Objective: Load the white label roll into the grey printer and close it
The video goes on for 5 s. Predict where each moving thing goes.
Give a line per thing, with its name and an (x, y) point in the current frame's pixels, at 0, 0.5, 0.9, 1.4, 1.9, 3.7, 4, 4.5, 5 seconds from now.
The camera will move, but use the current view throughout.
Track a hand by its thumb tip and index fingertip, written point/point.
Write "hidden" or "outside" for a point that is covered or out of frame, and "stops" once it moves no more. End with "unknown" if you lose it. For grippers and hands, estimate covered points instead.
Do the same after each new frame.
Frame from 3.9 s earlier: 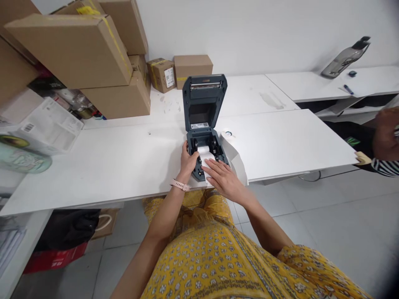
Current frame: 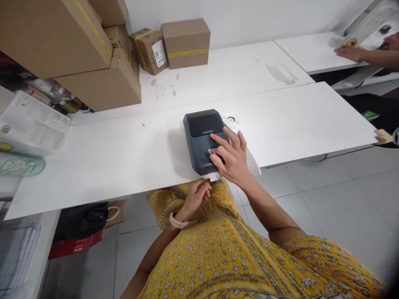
grey label printer: (207, 142) (210, 143) (210, 135) (204, 127) stops
small white label roll: hidden hidden (205, 142) (206, 141) (204, 144) (243, 136) stops
large white label roll: (231, 122) (231, 122) (231, 122) (231, 122) (231, 122) (239, 110) (202, 135) stops
left hand: (212, 182)/(210, 190) (200, 174)/(191, 154) (188, 130)/(174, 117) (197, 144)/(184, 125) (192, 147)/(182, 126) (191, 146)/(185, 129) (191, 147)/(182, 126) (190, 146)/(184, 128) (197, 146)/(186, 132)
right hand: (211, 154)/(211, 156) (232, 166)/(234, 147) (228, 112)/(239, 77) (208, 125)/(201, 125) (207, 143)/(197, 140) (236, 110)/(226, 93) (205, 146)/(189, 128) (203, 148)/(193, 135) (207, 180)/(200, 163)

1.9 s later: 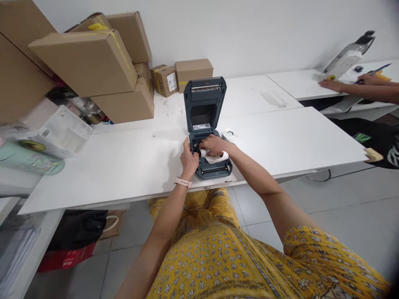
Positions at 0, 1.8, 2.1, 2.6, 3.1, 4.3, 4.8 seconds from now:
grey label printer: (207, 137) (207, 135) (206, 135) (206, 135) (206, 135) (208, 136) (210, 148)
small white label roll: (206, 153) (240, 146) stops
large white label roll: (229, 136) (237, 125) (205, 145) stops
left hand: (196, 155)/(188, 137) (195, 154)/(191, 139) (195, 155)/(188, 137) (194, 154)/(190, 138) (200, 154)/(191, 142) (230, 190)/(228, 170) (224, 199)/(230, 191)
right hand: (209, 152)/(201, 150) (233, 124)/(225, 112) (208, 154)/(195, 138) (205, 155)/(198, 144) (209, 184)/(203, 167) (231, 90)/(225, 72) (228, 156)/(217, 143)

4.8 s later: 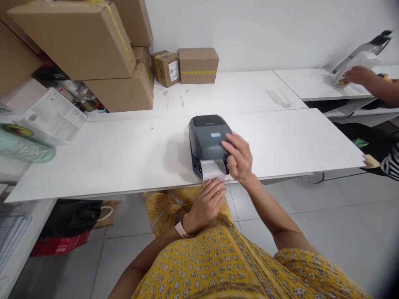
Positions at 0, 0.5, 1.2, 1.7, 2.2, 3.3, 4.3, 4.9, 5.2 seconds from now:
grey label printer: (211, 145) (209, 145) (210, 147) (210, 147) (209, 147) (211, 140) (208, 131) (205, 133) (201, 132)
left hand: (222, 198)/(228, 190) (207, 170)/(208, 155) (197, 183)/(199, 186) (213, 184)/(209, 191) (193, 177)/(194, 183) unknown
right hand: (229, 154)/(218, 141) (227, 171)/(219, 159) (227, 171)/(218, 160) (224, 167)/(216, 159) (213, 154)/(214, 160) (232, 132)/(236, 106) (198, 138)/(201, 139) (202, 152)/(197, 137) unknown

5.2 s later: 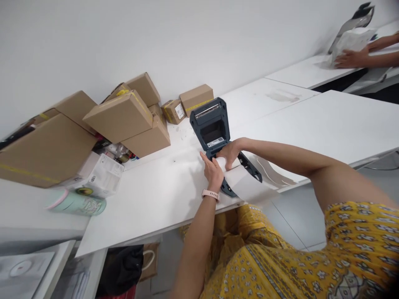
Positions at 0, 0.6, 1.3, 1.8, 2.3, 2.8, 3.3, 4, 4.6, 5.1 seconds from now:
small white label roll: (265, 152) (265, 152) (265, 152) (265, 152) (271, 147) (229, 163) (230, 166) (229, 163) (231, 163) (232, 164)
large white label roll: (226, 162) (229, 162) (255, 129) (245, 142) stops
left hand: (213, 159)/(200, 152) (215, 157)/(203, 151) (216, 157)/(205, 150) (216, 157)/(208, 149) (216, 157)/(209, 149) (217, 159)/(211, 151) (216, 158)/(217, 153) (218, 158)/(218, 153) (220, 157)/(219, 152) (222, 157)/(219, 152)

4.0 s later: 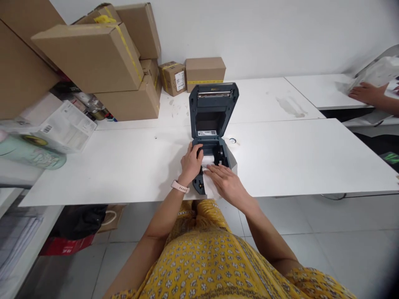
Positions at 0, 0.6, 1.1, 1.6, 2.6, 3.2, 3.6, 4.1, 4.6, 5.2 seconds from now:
grey label printer: (211, 143) (211, 143) (211, 143) (211, 149) (212, 162) (214, 162) (213, 164) (213, 164) (214, 163) (212, 150)
right hand: (214, 178)/(204, 172) (215, 188)/(207, 180) (218, 194)/(208, 185) (243, 117)/(246, 95) (231, 188)/(224, 176) (226, 180)/(225, 169) (228, 180)/(218, 172) (218, 181)/(213, 174) (229, 186)/(231, 168) (240, 115)/(242, 90)

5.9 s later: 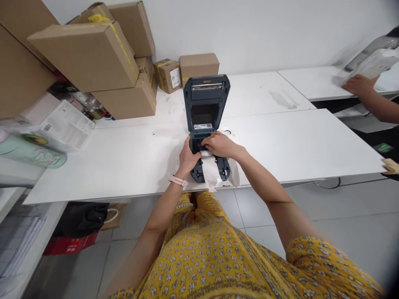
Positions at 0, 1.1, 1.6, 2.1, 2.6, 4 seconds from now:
small white label roll: (207, 154) (242, 153) stops
large white label roll: (228, 134) (228, 134) (228, 134) (232, 127) (206, 148) (206, 149)
right hand: (207, 145)/(201, 146) (237, 157)/(238, 150) (230, 144)/(228, 128) (227, 131)/(223, 122) (200, 159)/(196, 145) (201, 185)/(198, 167)

